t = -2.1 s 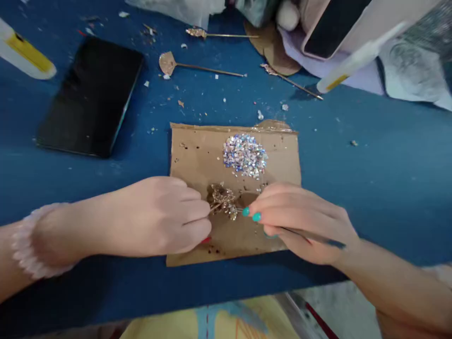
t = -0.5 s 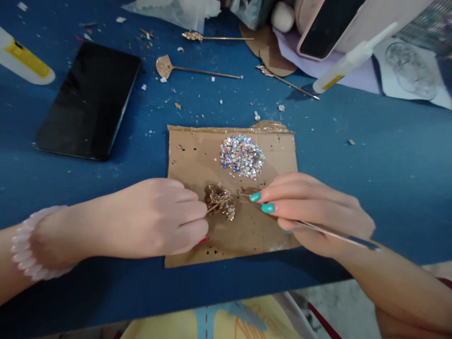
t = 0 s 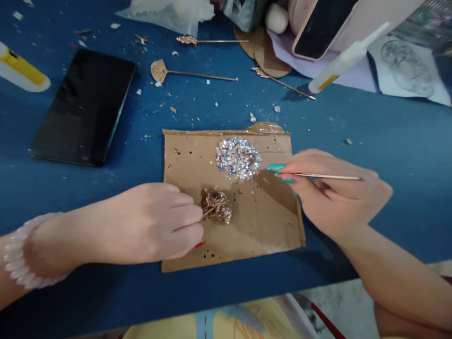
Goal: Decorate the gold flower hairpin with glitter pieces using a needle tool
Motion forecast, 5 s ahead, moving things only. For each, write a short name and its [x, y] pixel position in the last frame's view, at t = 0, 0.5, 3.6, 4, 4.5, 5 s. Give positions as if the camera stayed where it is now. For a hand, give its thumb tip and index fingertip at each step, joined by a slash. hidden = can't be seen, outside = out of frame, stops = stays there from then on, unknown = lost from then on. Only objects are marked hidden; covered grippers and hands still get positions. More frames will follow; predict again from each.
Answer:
metal needle-tip tweezers: [308, 175] [296, 168] [287, 174] stops
left hand: [196, 230]/[178, 238] [194, 230]/[178, 238] [178, 271]/[204, 270] [199, 237]/[177, 248] [201, 236]/[178, 245] [198, 232]/[180, 242]
right hand: [278, 170]/[269, 181] [273, 162]/[262, 170] [271, 169]/[261, 175] [270, 170]/[260, 175] stops

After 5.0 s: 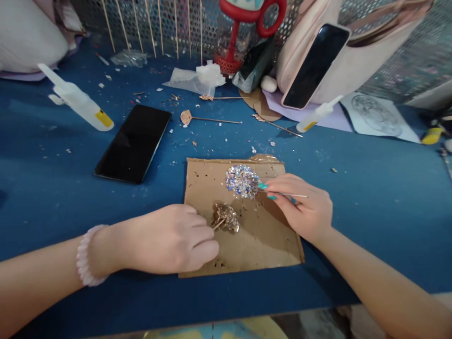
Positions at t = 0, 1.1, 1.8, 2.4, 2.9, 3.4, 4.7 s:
metal needle-tip tweezers: [280, 193] [286, 186] [282, 186] [280, 182] [280, 181] [282, 181] [286, 194]
left hand: [211, 242]/[194, 252] [210, 242]/[205, 247] [209, 243]/[199, 250] stops
right hand: [269, 190]/[260, 194] [276, 180]/[267, 189] [273, 182]/[266, 189] [270, 179]/[261, 183] [271, 177]/[261, 182] [272, 178]/[262, 183] [273, 190]/[264, 197]

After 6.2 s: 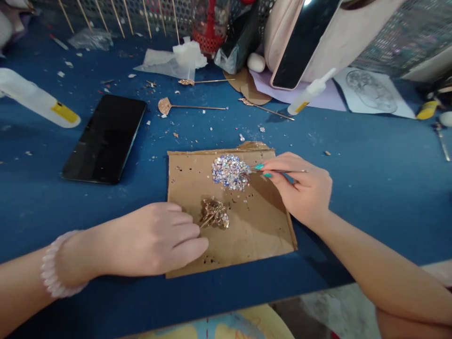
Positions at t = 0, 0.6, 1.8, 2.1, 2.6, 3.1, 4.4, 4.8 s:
metal needle-tip tweezers: [275, 170] [276, 170] [273, 200] [270, 212] [268, 205] [268, 209] [268, 213] [266, 208]
right hand: [265, 167]/[256, 176] [266, 165]/[256, 176] [262, 199]/[255, 209] [256, 208]/[253, 217] [255, 205]/[251, 210] [254, 209]/[253, 214] [250, 214]/[250, 216] [253, 210]/[252, 214]

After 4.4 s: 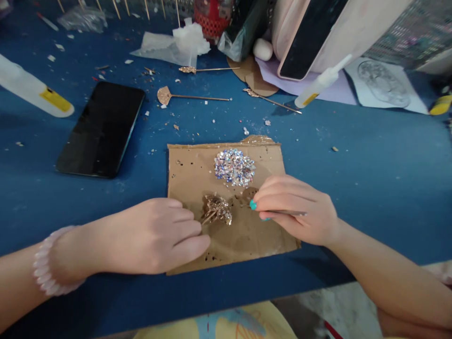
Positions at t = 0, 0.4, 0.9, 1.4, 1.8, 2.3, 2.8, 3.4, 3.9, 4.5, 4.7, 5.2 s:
metal needle-tip tweezers: [274, 211] [272, 206] [273, 204] [272, 209] [273, 213] [272, 220] [271, 221] [268, 218] [271, 212] [270, 217] [270, 221] [255, 257]
right hand: [254, 212]/[254, 213] [257, 207]/[256, 212] [257, 206]/[255, 211] [257, 210]/[255, 213] [254, 215]/[254, 215] [251, 218]/[253, 222] [251, 217]/[252, 224] [247, 214]/[251, 223] [254, 216]/[250, 217] [251, 217]/[250, 219] [249, 219]/[249, 220] [249, 244]/[242, 241]

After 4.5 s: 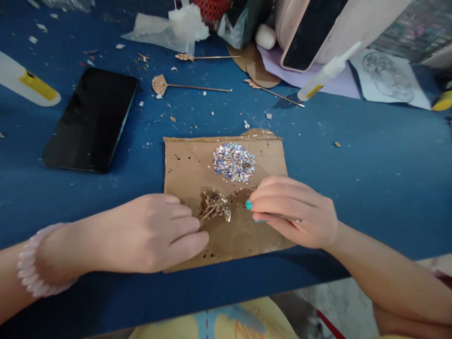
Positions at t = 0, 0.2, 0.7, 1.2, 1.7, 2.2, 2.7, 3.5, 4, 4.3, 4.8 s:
metal needle-tip tweezers: [271, 214] [271, 217] [255, 254] [272, 229] [271, 207] [272, 211] [272, 205] [273, 195] [272, 199] [271, 207] [276, 215]
left hand: [192, 235]/[192, 240] [192, 236]/[191, 240] [192, 237]/[192, 241] [192, 236]/[192, 241] [193, 237]/[193, 240] [193, 236]/[191, 240] [192, 236]/[192, 240] [192, 235]/[192, 240] [193, 237]/[189, 240] [194, 239]/[178, 247] [195, 229]/[184, 233]
right hand: [252, 213]/[251, 216] [250, 216]/[249, 217] [249, 241]/[242, 238] [252, 223]/[251, 224] [252, 208]/[251, 211] [248, 212]/[250, 215] [252, 209]/[250, 211] [254, 202]/[251, 208] [252, 206]/[251, 210] [251, 211]/[249, 214] [252, 218]/[251, 218]

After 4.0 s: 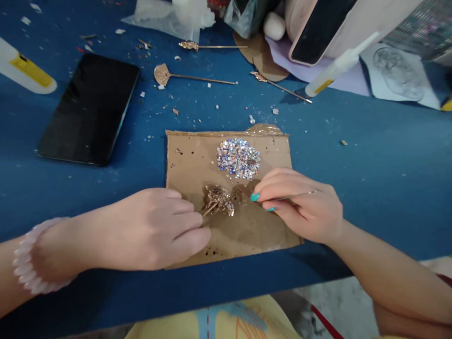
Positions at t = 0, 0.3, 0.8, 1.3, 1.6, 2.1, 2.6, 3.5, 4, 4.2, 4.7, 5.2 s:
gold flower hairpin: [219, 201] [219, 201] [222, 201] [222, 200] [222, 199] [221, 198] [221, 198] [224, 196] [228, 206] stops
metal needle-tip tweezers: [280, 197] [278, 205] [284, 214] [280, 219] [279, 217] [278, 216] [278, 216] [296, 222] [299, 260] [291, 273] [277, 276] [276, 277]
left hand: [196, 234]/[190, 237] [196, 235]/[180, 244] [198, 226]/[186, 229] [199, 216]/[179, 225] [201, 213]/[174, 225] [199, 209]/[193, 210] [199, 209]/[192, 211] [187, 199]/[194, 200] [195, 205]/[205, 207] [194, 204]/[203, 208] [198, 207]/[199, 210] [198, 206]/[198, 209]
right hand: [259, 204]/[256, 208] [257, 210]/[254, 212] [258, 217]/[256, 217] [254, 218]/[255, 218] [256, 217]/[256, 219] [256, 218]/[256, 217] [256, 219]/[256, 217] [269, 232]/[264, 226] [277, 257]/[267, 252] [263, 263]/[256, 259] [253, 264]/[250, 258] [253, 262]/[249, 255]

